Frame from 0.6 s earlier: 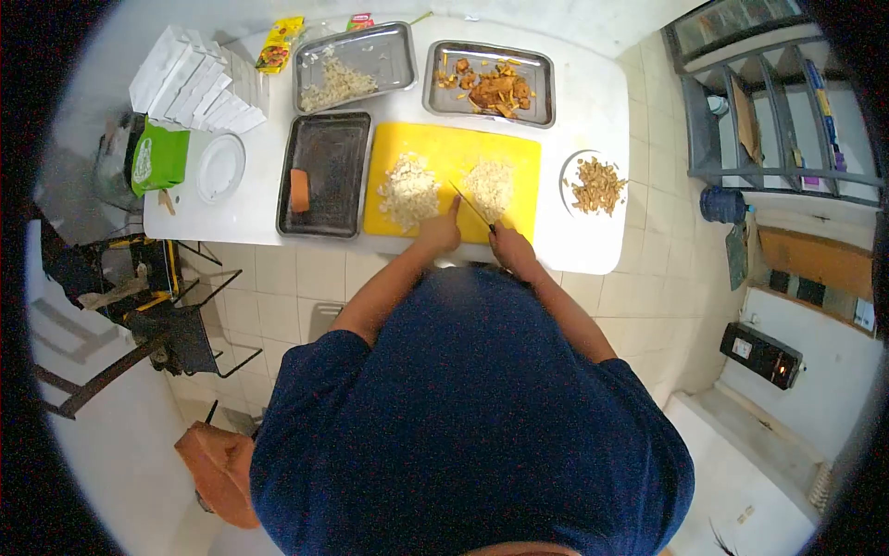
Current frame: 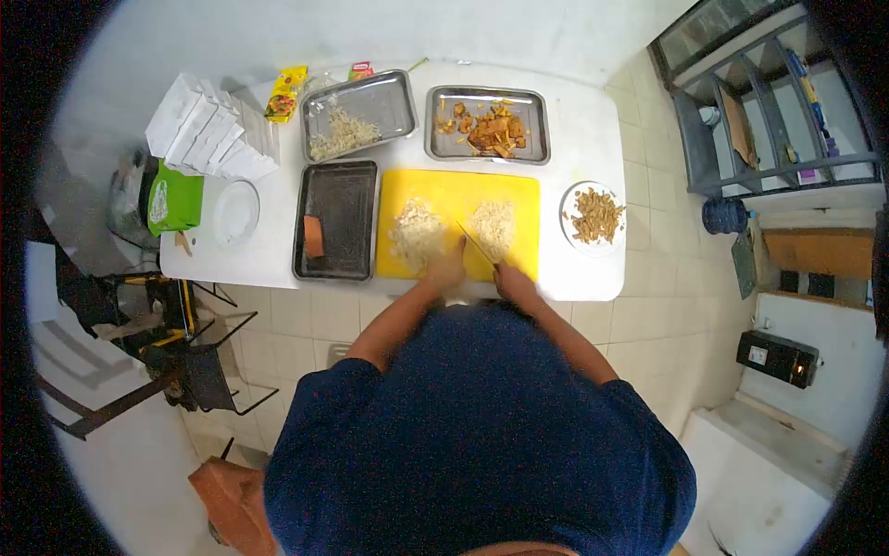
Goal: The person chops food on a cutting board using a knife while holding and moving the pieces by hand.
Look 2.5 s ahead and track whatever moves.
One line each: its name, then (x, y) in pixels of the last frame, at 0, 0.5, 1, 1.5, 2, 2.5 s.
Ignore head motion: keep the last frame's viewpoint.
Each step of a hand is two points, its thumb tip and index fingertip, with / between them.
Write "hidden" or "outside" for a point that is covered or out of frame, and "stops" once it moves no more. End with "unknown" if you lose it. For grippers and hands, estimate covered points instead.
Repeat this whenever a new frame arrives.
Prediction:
right hand: (494, 273)/(502, 271) (485, 285)/(492, 282) (478, 283)/(485, 282) (481, 282)/(490, 282) stops

